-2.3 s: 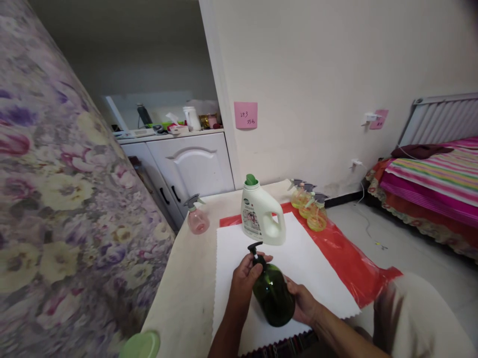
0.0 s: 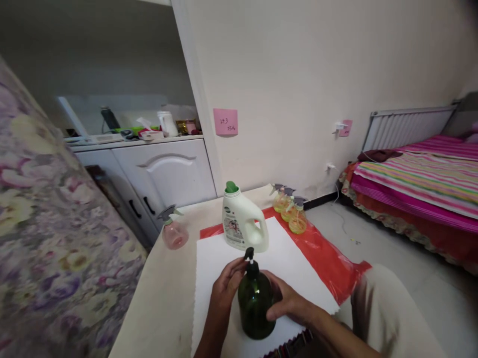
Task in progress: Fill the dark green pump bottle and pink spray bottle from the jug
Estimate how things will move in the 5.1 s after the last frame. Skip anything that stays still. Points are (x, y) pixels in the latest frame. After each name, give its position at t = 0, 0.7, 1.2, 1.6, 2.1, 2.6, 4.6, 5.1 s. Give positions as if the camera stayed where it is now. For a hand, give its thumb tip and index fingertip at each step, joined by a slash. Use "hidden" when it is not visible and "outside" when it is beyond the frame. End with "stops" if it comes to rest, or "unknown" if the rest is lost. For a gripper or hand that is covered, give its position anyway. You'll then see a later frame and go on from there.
dark green pump bottle: (256, 301) (313, 233) (310, 233) (309, 233) (310, 234) (311, 233) (313, 238) (313, 238)
pink spray bottle: (176, 234) (176, 234) (176, 234) (176, 234) (176, 234) (176, 234) hidden (178, 247)
grey trigger spray head with tube: (167, 214) (167, 214) (167, 214) (167, 214) (167, 214) (167, 214) hidden (165, 225)
left hand: (241, 269)/(244, 260) (255, 284)/(256, 279) stops
right hand: (270, 324)/(253, 276) (318, 243)/(316, 219) (320, 239)/(316, 220) (311, 242)/(313, 220) stops

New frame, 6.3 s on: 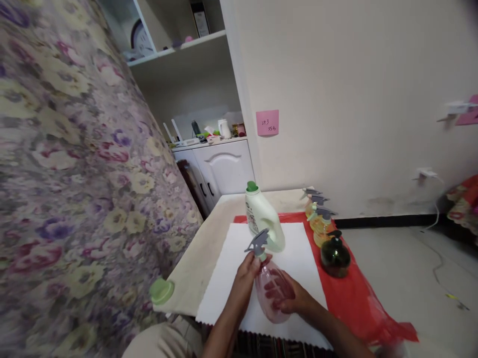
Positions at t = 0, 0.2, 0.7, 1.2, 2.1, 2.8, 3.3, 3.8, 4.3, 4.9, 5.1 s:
pink spray bottle: (274, 291) (277, 300) (274, 288) (277, 299) (281, 308) (275, 300) (271, 301) (271, 293) (273, 285) (266, 283) (262, 284)
grey trigger spray head with tube: (258, 244) (258, 245) (253, 249) (254, 252) (252, 256) (252, 255) (242, 248) (226, 248) (197, 261) (229, 247) (228, 253)
left hand: (259, 256)/(264, 249) (260, 259)/(270, 251) (260, 259)/(261, 249) (259, 263)/(263, 252) (262, 263)/(261, 255) (255, 259)/(261, 256) (246, 253)/(252, 249) (236, 251)/(234, 243) (210, 259)/(207, 252) (226, 254)/(231, 254) (224, 259)/(229, 258)
right hand: (282, 310)/(270, 272) (291, 319)/(267, 281) (278, 314)/(272, 269) (284, 324)/(268, 273) (282, 324)/(269, 275) (279, 323)/(269, 276) (271, 327)/(272, 275) (271, 320)/(273, 274) (274, 306)/(280, 270) (271, 311)/(277, 269) (270, 306)/(276, 269)

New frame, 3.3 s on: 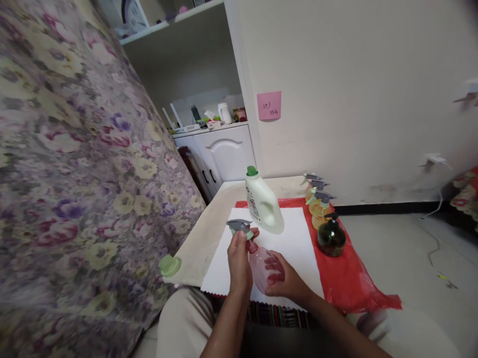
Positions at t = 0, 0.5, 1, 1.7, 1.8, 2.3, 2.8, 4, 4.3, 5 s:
pink spray bottle: (265, 270) (267, 266) (272, 260) (270, 264) (269, 264) (257, 251) (252, 249) (243, 244) (242, 244) (238, 248)
grey trigger spray head with tube: (240, 227) (225, 227) (199, 238) (231, 229) (230, 234) stops
pale green detergent jug: (263, 203) (263, 203) (263, 203) (263, 203) (263, 203) (263, 203) (263, 203) (260, 202) (255, 201) (273, 241)
left hand: (244, 231)/(251, 229) (235, 230)/(233, 223) (211, 237)/(208, 232) (227, 235)/(232, 235) (225, 239)/(230, 239) (225, 243)/(228, 232) (224, 243)/(229, 231) (248, 238)/(251, 232) (247, 239)/(251, 233) (243, 236)/(248, 228)
right hand: (266, 295)/(269, 253) (267, 290)/(271, 252) (270, 279)/(277, 249) (268, 283)/(275, 249) (267, 279)/(273, 248) (253, 263)/(261, 238) (248, 265)/(259, 237) (265, 203)/(271, 212) (258, 199)/(264, 207) (273, 225)/(288, 237)

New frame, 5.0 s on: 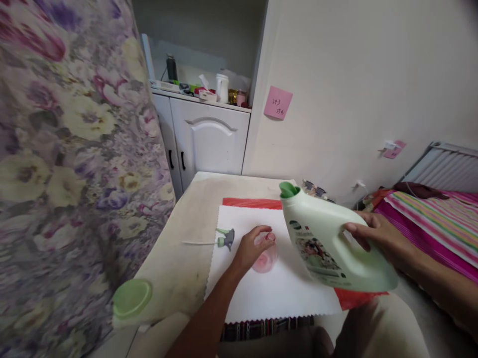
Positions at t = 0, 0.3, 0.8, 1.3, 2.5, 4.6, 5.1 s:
pale green detergent jug: (332, 244) (346, 263) (354, 270) (358, 266) (358, 256) stops
right hand: (344, 226)/(356, 239) (344, 246)/(345, 244) (344, 253)/(325, 228) (342, 251)/(322, 228) (335, 245)/(325, 231) (340, 247)/(327, 232) (340, 248)/(327, 232)

